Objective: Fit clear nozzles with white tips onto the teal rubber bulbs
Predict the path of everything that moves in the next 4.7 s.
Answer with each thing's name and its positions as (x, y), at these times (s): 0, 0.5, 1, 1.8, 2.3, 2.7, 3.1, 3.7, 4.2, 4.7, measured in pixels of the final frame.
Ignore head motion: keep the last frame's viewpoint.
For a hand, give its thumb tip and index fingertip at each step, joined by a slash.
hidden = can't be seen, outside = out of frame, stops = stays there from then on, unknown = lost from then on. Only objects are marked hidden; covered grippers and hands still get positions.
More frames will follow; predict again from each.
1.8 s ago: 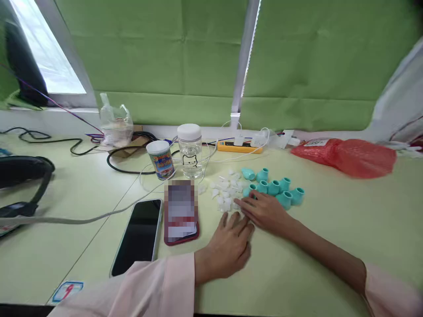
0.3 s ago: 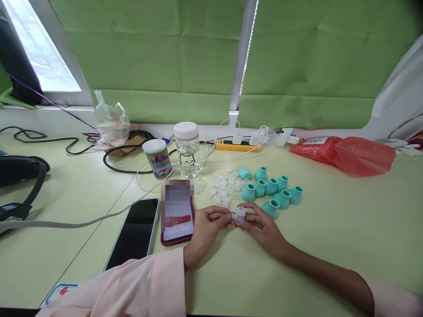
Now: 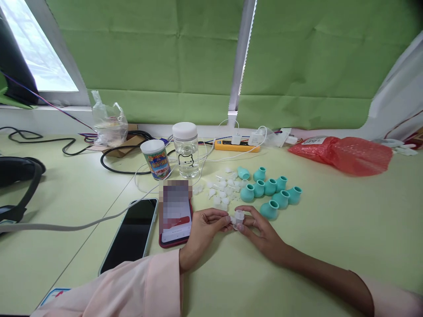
clear plastic nozzle: (239, 218) (240, 219) (241, 219) (248, 228) (246, 230) (239, 224) (239, 225) (240, 225) (240, 227) (231, 216)
left hand: (236, 218)/(232, 218) (235, 217)/(239, 219) (234, 226)/(240, 227) (238, 228)/(242, 224) (246, 238)/(249, 222) (240, 230)/(245, 216) (241, 230)/(247, 220) (237, 221)/(245, 230) (240, 223)/(246, 229) (228, 208)/(235, 209)
right hand: (239, 225)/(236, 212) (240, 223)/(238, 212) (239, 223)/(240, 213) (245, 229)/(245, 229) (251, 235)/(245, 227) (242, 230)/(241, 220) (243, 229)/(240, 221) (241, 232)/(239, 225) (239, 233)/(239, 229) (260, 211)/(263, 197)

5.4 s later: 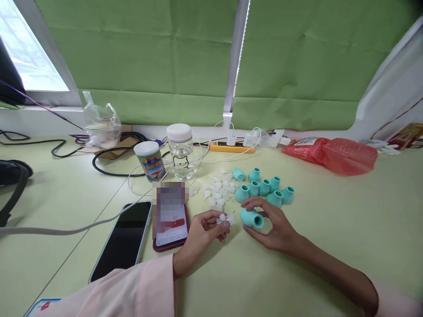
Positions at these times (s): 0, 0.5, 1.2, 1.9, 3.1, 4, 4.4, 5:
teal rubber bulb: (251, 219) (249, 222) (248, 231) (249, 235) (222, 238) (212, 229) stops
clear plastic nozzle: (225, 220) (228, 222) (229, 230) (229, 233) (217, 226) stops
left hand: (234, 224)/(232, 224) (232, 226)/(233, 226) (236, 235)/(238, 234) (237, 240)/(237, 236) (221, 225)/(226, 225) (225, 222)/(222, 234) (226, 223)/(228, 232) (225, 224)/(222, 235)
right hand: (249, 225)/(246, 212) (251, 233)/(241, 217) (239, 235)/(240, 231) (240, 249)/(241, 239) (214, 201)/(213, 193) (225, 216)/(224, 215) (222, 215)/(225, 214) (222, 215)/(224, 218)

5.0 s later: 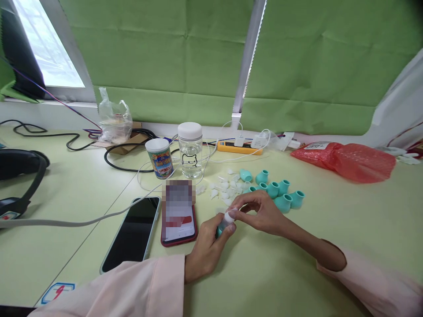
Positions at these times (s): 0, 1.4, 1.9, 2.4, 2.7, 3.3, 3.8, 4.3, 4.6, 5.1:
teal rubber bulb: (221, 229) (280, 175) stops
clear plastic nozzle: (227, 222) (285, 167) stops
clear plastic nozzle: hidden hidden hidden (219, 210) (219, 210) (226, 214) (231, 217) (229, 220) stops
white nozzle tip: (230, 216) (289, 163) stops
left hand: (234, 223)/(230, 234) (233, 237)/(246, 225) (232, 237)/(246, 225) (233, 236)/(242, 242) (233, 235)/(241, 242) (232, 232)/(237, 236) (231, 222)/(234, 212) (230, 225)/(227, 221) (233, 226)/(229, 221) (234, 226)/(231, 224)
right hand: (231, 214)/(233, 217) (289, 158)/(291, 158) (287, 152)/(293, 147) (233, 204)/(221, 200) (230, 207)/(224, 205) (222, 217)/(218, 216) (235, 217)/(231, 215) (240, 211)/(238, 213) (240, 213)/(236, 213) (238, 220)/(235, 219)

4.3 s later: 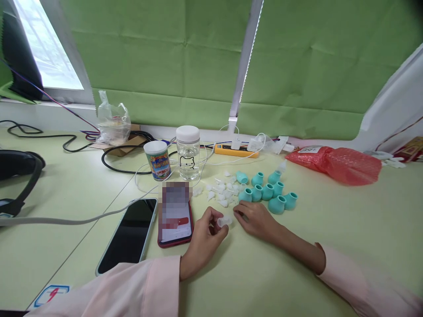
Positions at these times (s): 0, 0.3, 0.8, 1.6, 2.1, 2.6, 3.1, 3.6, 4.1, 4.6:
teal rubber bulb: (245, 196) (245, 196) (245, 196) (245, 196) (245, 196) (245, 196) (245, 196) (245, 196) (243, 200) (234, 213)
clear plastic nozzle: (225, 221) (227, 222) (226, 222) (225, 222) (227, 221) (228, 219) (229, 221) (242, 192) (240, 197) (239, 201)
left hand: (226, 226)/(223, 222) (228, 227)/(225, 222) (230, 227)/(227, 224) (230, 226)/(227, 223) (229, 225)/(227, 222) (228, 223)/(227, 221) (230, 224)/(228, 222) (228, 223)/(228, 216) (227, 227)/(229, 226) (232, 230)/(228, 209)
right hand: (236, 212)/(234, 215) (235, 213)/(232, 214) (233, 221)/(230, 219) (234, 224)/(226, 216) (232, 227)/(225, 216) (232, 225)/(228, 215) (232, 227)/(226, 214) (242, 199)/(240, 188) (247, 194)/(238, 188) (237, 206)/(235, 197)

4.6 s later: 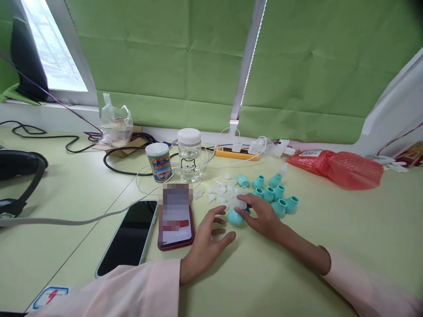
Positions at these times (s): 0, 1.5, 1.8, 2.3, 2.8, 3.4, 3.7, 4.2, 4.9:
teal rubber bulb: (235, 217) (220, 229) (220, 228) (221, 231) (222, 233) (223, 233) (224, 234) (220, 230) (217, 229)
clear plastic nozzle: (240, 204) (237, 213) (236, 214) (239, 220) (239, 223) (237, 225) (238, 227) (235, 222) (233, 220)
left hand: (233, 233)/(229, 212) (233, 226)/(231, 222) (234, 226)/(232, 224) (237, 231)/(235, 232) (237, 233)/(234, 231) (236, 235)/(235, 233) (237, 235)/(236, 234) (235, 231)/(233, 232) (235, 227)/(233, 229)
right hand: (238, 209)/(236, 200) (238, 213)/(242, 207) (237, 218)/(236, 210) (243, 228)/(236, 217) (242, 230)/(238, 227) (237, 231)/(240, 236) (236, 233)/(239, 238) (235, 196)/(234, 192) (225, 209)/(224, 208)

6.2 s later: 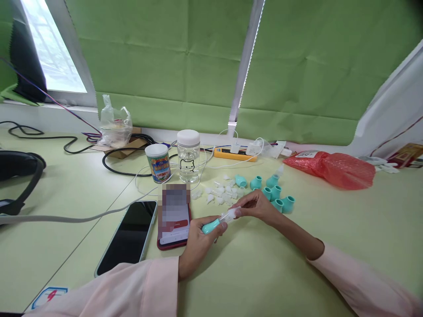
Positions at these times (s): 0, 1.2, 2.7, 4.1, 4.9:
teal rubber bulb: (211, 226) (258, 158) (251, 174) stops
clear plastic nozzle: (225, 217) (269, 153) (256, 164) stops
white nozzle tip: (233, 213) (275, 150) (258, 160) stops
clear plastic nozzle: hidden hidden (225, 204) (223, 223) (221, 219)
left hand: (227, 221)/(222, 239) (226, 227)/(233, 224) (225, 223)/(222, 209) (231, 224)/(228, 220) (228, 220)/(223, 219)
right hand: (235, 216)/(232, 210) (275, 145)/(276, 145) (229, 207)/(226, 203) (228, 216)/(225, 218) (227, 223)/(220, 214)

